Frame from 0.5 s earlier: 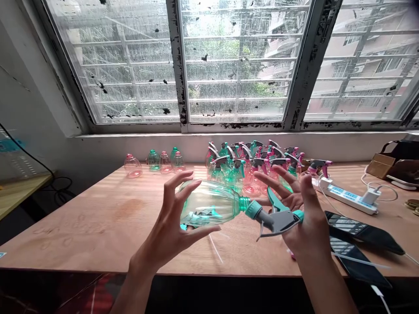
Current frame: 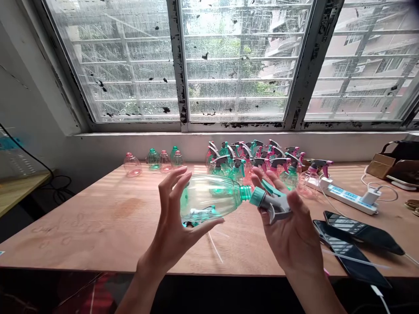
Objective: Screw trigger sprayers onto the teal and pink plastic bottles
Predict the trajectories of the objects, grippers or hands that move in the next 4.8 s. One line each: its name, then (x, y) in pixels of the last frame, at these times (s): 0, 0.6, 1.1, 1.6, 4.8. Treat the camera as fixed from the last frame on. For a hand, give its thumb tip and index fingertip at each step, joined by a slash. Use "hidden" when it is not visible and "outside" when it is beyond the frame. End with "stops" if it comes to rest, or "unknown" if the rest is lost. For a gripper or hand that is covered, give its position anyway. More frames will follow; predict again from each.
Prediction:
clear teal plastic bottle: (211, 198) (212, 203) (214, 198) (209, 212) (274, 189)
teal and grey trigger sprayer: (273, 202) (298, 213) (302, 230) (304, 229) (372, 197)
left hand: (220, 217)/(194, 171) (212, 224)/(162, 183) (204, 224)/(170, 170) (203, 228)/(175, 172) unknown
right hand: (282, 184)/(267, 170) (253, 222)/(257, 207) (251, 221)/(259, 206) (246, 228)/(257, 208) (322, 192)/(315, 183)

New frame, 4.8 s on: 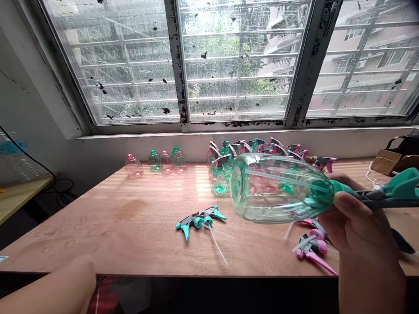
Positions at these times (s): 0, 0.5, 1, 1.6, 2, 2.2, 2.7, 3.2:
clear teal plastic bottle: (278, 188) (276, 186) (231, 203) (215, 200) (213, 202) (211, 201) (210, 205) (210, 205)
teal and grey trigger sprayer: (380, 194) (382, 192) (347, 259) (305, 229) (306, 228) (302, 213) (300, 208) (300, 207)
right hand: (330, 190)/(321, 181) (329, 188)/(320, 181) (273, 220)/(284, 204) (250, 217)/(254, 204) (249, 216)/(255, 203) (252, 216)/(254, 204) (253, 214)/(257, 202) (258, 216)/(255, 202)

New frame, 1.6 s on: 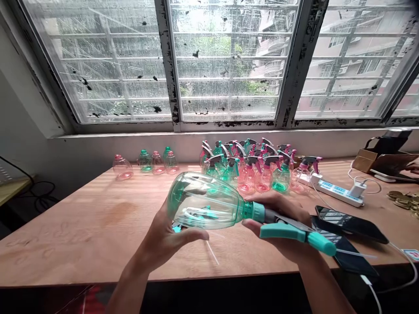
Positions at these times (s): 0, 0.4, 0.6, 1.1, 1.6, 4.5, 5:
clear teal plastic bottle: (206, 201) (204, 203) (201, 203) (200, 207) (200, 207) (215, 214) (204, 212)
teal and grey trigger sprayer: (293, 229) (294, 227) (289, 213) (287, 207) (288, 206) (334, 242) (291, 212)
left hand: (212, 233)/(204, 192) (213, 232)/(191, 178) (207, 227)/(165, 169) (199, 226)/(160, 173) (202, 228)/(163, 172) (165, 245)/(181, 183) (187, 237)/(163, 178)
right hand: (240, 218)/(244, 204) (240, 217)/(246, 204) (242, 217)/(245, 204) (244, 215)/(247, 203) (248, 217)/(245, 203) (255, 226)/(263, 208) (243, 214)/(245, 204)

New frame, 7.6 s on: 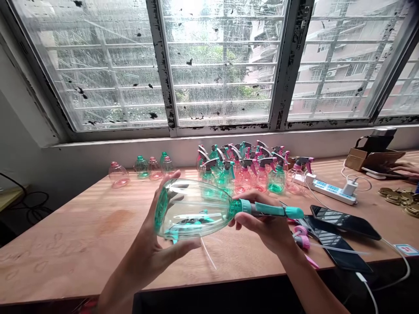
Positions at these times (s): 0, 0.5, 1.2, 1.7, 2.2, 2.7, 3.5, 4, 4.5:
clear teal plastic bottle: (194, 208) (195, 210) (192, 212) (193, 210) (190, 214) (194, 213) (197, 217) stops
teal and grey trigger sprayer: (270, 209) (274, 209) (270, 212) (274, 216) (276, 220) (287, 215) (290, 211) (295, 213) (296, 219)
left hand: (196, 236)/(170, 177) (196, 235)/(167, 176) (194, 236)/(167, 179) (196, 237)/(158, 175) (193, 244)/(166, 179) (199, 251)/(170, 181) (189, 235)/(157, 183) unknown
right hand: (231, 218)/(235, 205) (233, 218)/(236, 206) (229, 222)/(233, 207) (228, 226)/(235, 208) (230, 229)/(234, 212) (240, 226)/(243, 209) (246, 220)/(246, 206) (250, 225)/(249, 206) (245, 225)/(247, 208)

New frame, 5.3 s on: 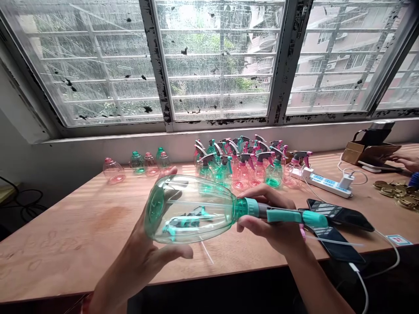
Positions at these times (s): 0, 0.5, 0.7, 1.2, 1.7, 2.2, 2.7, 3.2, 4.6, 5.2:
clear teal plastic bottle: (191, 209) (193, 213) (192, 213) (195, 212) (195, 217) (192, 215) (192, 220) (194, 220) (201, 187) (187, 193)
teal and grey trigger sprayer: (285, 215) (280, 203) (280, 202) (280, 199) (282, 199) (280, 203) (281, 202) (285, 201) (257, 184) (257, 220)
left hand: (190, 238)/(180, 188) (188, 238)/(168, 180) (186, 234)/(148, 178) (184, 236)/(147, 181) (188, 240)/(147, 181) (185, 237)/(144, 181) (186, 241)/(146, 181) (184, 243)/(149, 183) (180, 212)/(175, 184) (172, 214)/(168, 183)
right hand: (232, 224)/(241, 203) (240, 214)/(239, 202) (238, 211)/(240, 200) (240, 212)/(242, 197) (242, 214)/(243, 199) (240, 217)/(242, 202) (243, 214)/(242, 200) (245, 210)/(243, 198) (236, 187)/(236, 203) (220, 224)/(231, 197)

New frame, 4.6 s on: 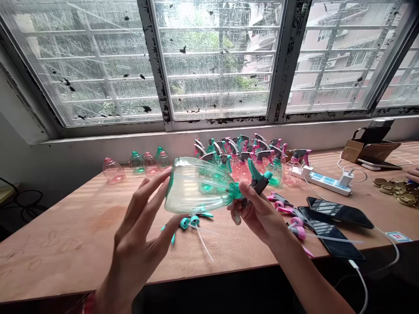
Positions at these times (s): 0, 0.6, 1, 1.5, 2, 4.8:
clear teal plastic bottle: (200, 186) (186, 192) (193, 187) (218, 185) (211, 197) (206, 197)
teal and grey trigger sprayer: (256, 182) (256, 218) (256, 193) (267, 170) (209, 174) (201, 173)
clear teal plastic bottle: (137, 162) (137, 162) (137, 162) (137, 162) (137, 162) (159, 187)
teal and grey trigger sprayer: (200, 216) (200, 216) (200, 216) (200, 216) (200, 216) (229, 207)
left hand: (179, 211)/(173, 183) (171, 214)/(167, 183) (175, 203)/(172, 189) (192, 214)/(193, 194) (201, 245)/(206, 231) (165, 189)/(160, 176)
right hand: (235, 186)/(236, 201) (219, 223)/(230, 196) (231, 190)/(232, 200) (243, 171)/(248, 185) (202, 178)/(213, 182) (214, 208)/(223, 204)

